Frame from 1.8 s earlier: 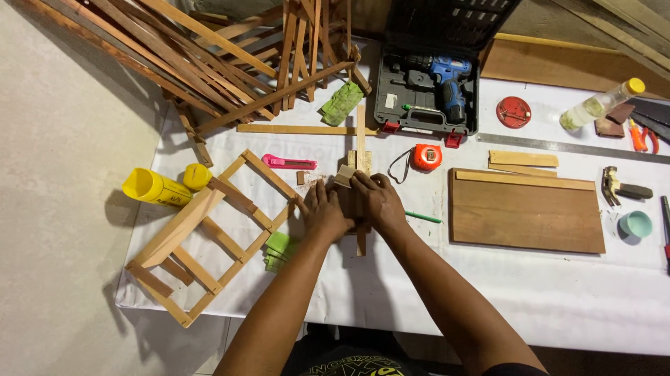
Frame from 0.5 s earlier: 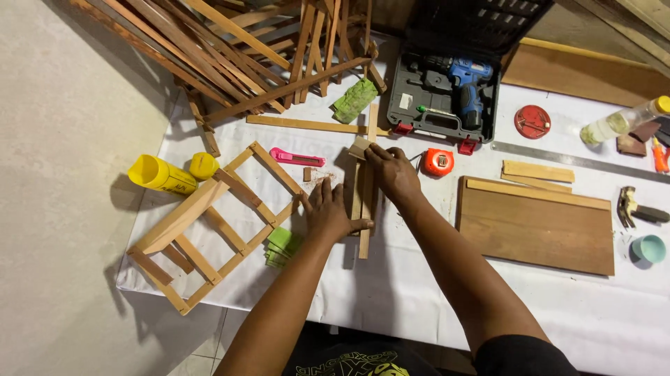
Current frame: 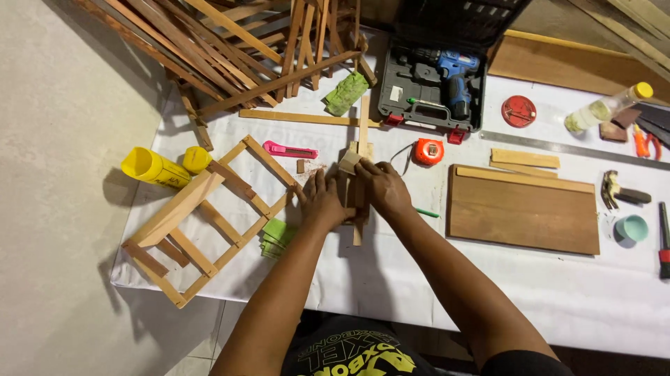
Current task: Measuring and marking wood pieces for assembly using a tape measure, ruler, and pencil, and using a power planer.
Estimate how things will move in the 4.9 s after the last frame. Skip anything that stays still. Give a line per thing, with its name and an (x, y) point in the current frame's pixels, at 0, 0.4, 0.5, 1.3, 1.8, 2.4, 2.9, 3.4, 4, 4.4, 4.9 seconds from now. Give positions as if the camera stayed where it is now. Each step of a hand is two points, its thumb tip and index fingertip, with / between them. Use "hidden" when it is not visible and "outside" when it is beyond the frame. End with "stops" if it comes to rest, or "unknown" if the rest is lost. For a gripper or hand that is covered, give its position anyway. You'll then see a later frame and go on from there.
folded brown sandpaper: (350, 163) (349, 180) (350, 157) (351, 190) (351, 109) (348, 190) (352, 116) (351, 174) (342, 205) (352, 191) (344, 227)
left hand: (359, 215)/(330, 176) (357, 216)/(330, 176) (363, 215)/(330, 174) (354, 215)/(332, 175) (361, 210)/(329, 170) (353, 212)/(332, 174) (363, 210)/(330, 170) (362, 211)/(349, 162) (347, 173)/(355, 177) (346, 172)/(359, 169) (341, 181)/(360, 169)
right hand: (369, 185)/(357, 164) (368, 205)/(358, 180) (369, 177)/(357, 157) (370, 214)/(357, 192) (370, 129)/(358, 110) (365, 211)/(356, 191) (363, 130)/(358, 119) (363, 195)/(354, 174) (364, 222)/(349, 205) (361, 209)/(349, 189) (364, 244)/(351, 229)

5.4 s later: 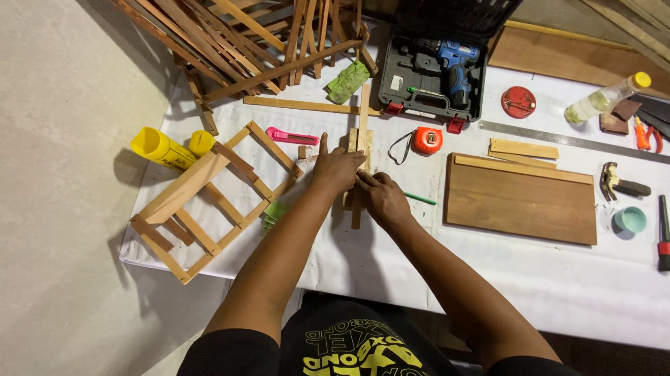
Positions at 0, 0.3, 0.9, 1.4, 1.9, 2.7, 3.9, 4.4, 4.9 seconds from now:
thin light wooden strip: (361, 153) (366, 156) (364, 154) (366, 154) (363, 159) (364, 166) (437, 184) (526, 219) (533, 224)
folded brown sandpaper: (359, 174) (350, 216) (350, 214) (350, 213) (376, 182) (385, 187) hidden (420, 189) (420, 189)
left hand: (348, 169)/(363, 157) (348, 168)/(368, 157) (351, 162)/(366, 156) (345, 167)/(369, 156) (371, 172)/(376, 162) (371, 172)/(363, 156) (434, 196)/(439, 179) (523, 223)/(526, 216) (526, 227)/(531, 219)
right hand: (366, 197)/(356, 176) (371, 235)/(358, 218) (368, 183)/(359, 167) (371, 231)/(358, 216) (384, 191)/(373, 180) (388, 183)/(385, 175) (455, 192)/(471, 176) (547, 225)/(547, 216) (557, 232)/(557, 223)

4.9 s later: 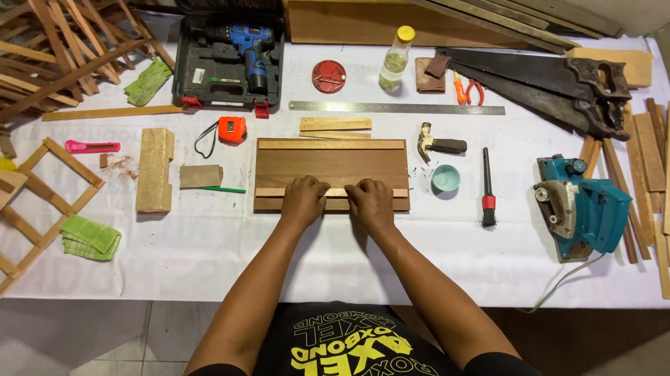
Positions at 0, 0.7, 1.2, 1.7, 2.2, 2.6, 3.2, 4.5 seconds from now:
orange tape measure: (231, 129) (231, 129) (231, 129) (227, 132) (237, 132) (308, 165) hidden (323, 170)
green pencil: (223, 189) (223, 189) (223, 189) (223, 189) (223, 189) (223, 189) (223, 189) (336, 159)
left hand: (323, 197)/(328, 188) (293, 190)/(292, 179) (211, 161)/(209, 150) (221, 147)/(219, 113) (232, 145)/(234, 113) (300, 177)/(308, 147) (284, 185)/(280, 159) (323, 162)/(329, 158)
right hand: (349, 197)/(347, 188) (298, 191)/(298, 177) (220, 168)/(217, 151) (227, 149)/(224, 117) (240, 147)/(240, 115) (312, 179)/(319, 150) (293, 184)/(291, 165) (348, 161)/(346, 158)

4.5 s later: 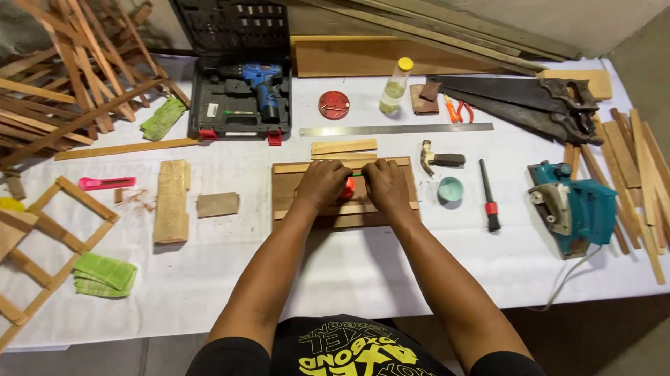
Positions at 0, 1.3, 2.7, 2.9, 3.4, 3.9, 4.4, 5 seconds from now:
orange tape measure: (348, 188) (348, 188) (429, 169) (400, 186) (374, 196) (375, 195) stops
green pencil: (356, 174) (398, 166) stops
left hand: (344, 179)/(349, 175) (292, 185)/(291, 172) (432, 168)/(421, 167) (399, 193)/(389, 189) (371, 197)/(362, 196) (366, 200)/(364, 199) (370, 196)/(365, 192) (373, 199)/(367, 189)
right hand: (368, 175)/(366, 173) (301, 185)/(296, 174) (429, 168)/(429, 168) (423, 192)/(422, 194) (413, 196)/(413, 198) (416, 194)/(414, 185) (416, 204)/(415, 192) (415, 198)/(416, 193)

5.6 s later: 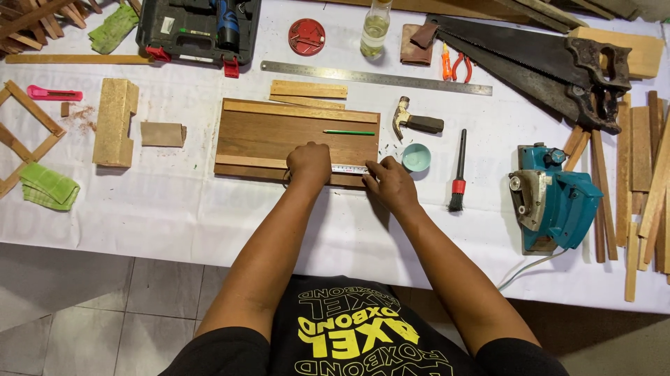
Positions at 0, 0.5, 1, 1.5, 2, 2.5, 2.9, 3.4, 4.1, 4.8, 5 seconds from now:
orange tape measure: (315, 163) (313, 164) (314, 164) (314, 163) (315, 164) (314, 163) (314, 163) (315, 159) (264, 159) (273, 160) (275, 160)
green pencil: (349, 133) (344, 136) (348, 148) (361, 151) (354, 154) (356, 153) (353, 155) (370, 145) (353, 168) (344, 177) (344, 177)
left hand: (320, 168)/(320, 155) (320, 163)/(321, 155) (320, 161)/(322, 155) (320, 163)/(323, 156) (321, 161)/(322, 157) (320, 162)/(320, 157) (320, 162)/(320, 156) (324, 163)/(320, 157) (267, 164)/(268, 161) (275, 162)/(276, 159) (277, 162)/(277, 159)
right hand: (365, 176)/(368, 162) (341, 136)/(342, 133) (355, 149)/(351, 133) (348, 147)/(341, 153) (340, 155)/(339, 160) (341, 152)/(340, 158) (340, 155)/(339, 157) (356, 144)/(350, 149) (334, 164)/(337, 159) (327, 174)/(331, 164) (326, 174)/(330, 165)

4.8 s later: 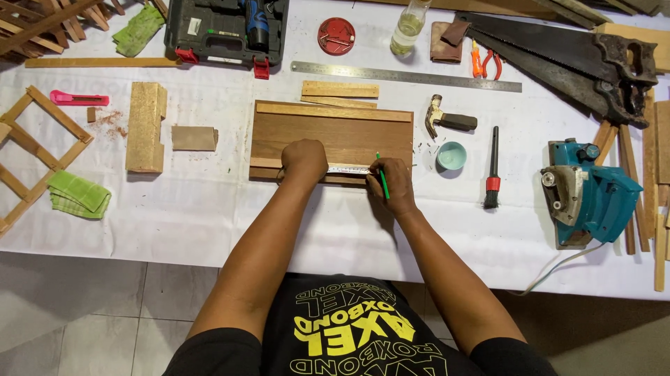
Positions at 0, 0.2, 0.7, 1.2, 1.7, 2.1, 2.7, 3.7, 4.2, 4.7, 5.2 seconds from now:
orange tape measure: (311, 162) (312, 162) (313, 163) (314, 163) (314, 162) (314, 162) (314, 162) (279, 159) (265, 161) stops
green pencil: (382, 178) (382, 177) (384, 178) (385, 173) (354, 155) (352, 153) (351, 155) (359, 152) (335, 176) stops
left hand: (314, 164)/(313, 161) (315, 164)/(314, 161) (314, 166)/(313, 163) (317, 165)/(316, 161) (318, 163)/(316, 158) (317, 161)/(317, 158) (318, 163)/(316, 157) (287, 165)/(281, 161) (271, 163)/(270, 159) (273, 165)/(274, 160) (272, 160)/(275, 157)
right hand: (370, 175)/(375, 165) (369, 175)/(374, 166) (370, 178)/(376, 167) (372, 160)/(369, 148) (340, 158)/(340, 157) (340, 157)/(339, 160) (339, 158)/(338, 159) (349, 147)/(347, 145) (326, 180)/(329, 166) (322, 174)/(325, 164) (323, 173)/(325, 164)

